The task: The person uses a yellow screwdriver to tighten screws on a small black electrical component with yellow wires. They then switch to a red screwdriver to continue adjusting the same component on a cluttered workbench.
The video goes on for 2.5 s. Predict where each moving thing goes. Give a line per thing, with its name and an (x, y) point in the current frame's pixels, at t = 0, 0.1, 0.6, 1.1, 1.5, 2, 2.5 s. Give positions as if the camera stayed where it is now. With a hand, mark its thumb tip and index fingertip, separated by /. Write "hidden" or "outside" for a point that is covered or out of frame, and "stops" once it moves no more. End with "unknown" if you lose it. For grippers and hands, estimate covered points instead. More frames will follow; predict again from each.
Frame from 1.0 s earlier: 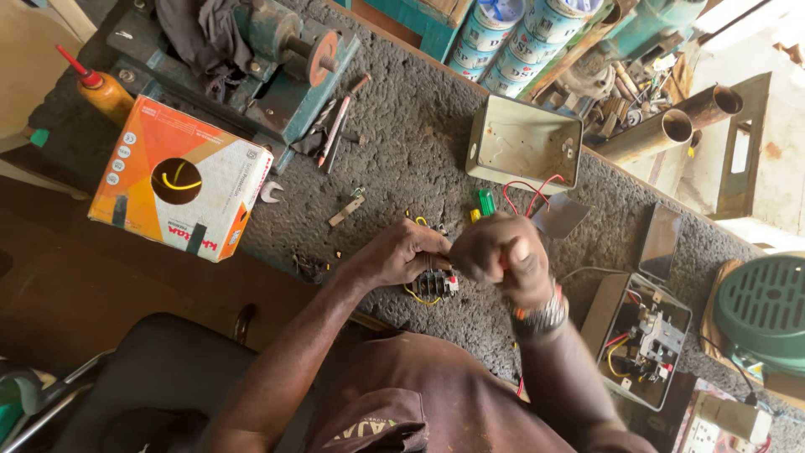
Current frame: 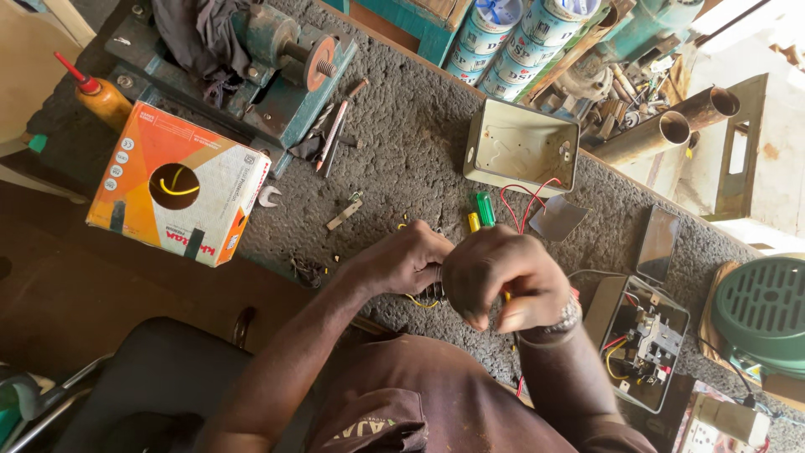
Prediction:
red-handled screwdriver: (503, 293) (494, 281) (493, 258) (489, 268) (500, 262) (496, 268) (481, 259)
left hand: (454, 281)/(459, 278) (455, 282)/(461, 277) (452, 269)/(451, 261) (446, 269)/(452, 261) (457, 279)/(464, 265) (454, 285)/(455, 268) (445, 263)/(446, 269)
right hand: (518, 311)/(486, 315) (486, 292)/(472, 296) (487, 273)/(490, 275) (497, 270)/(486, 278) (525, 250)/(501, 276) (501, 270)/(498, 279) (492, 245)/(469, 262)

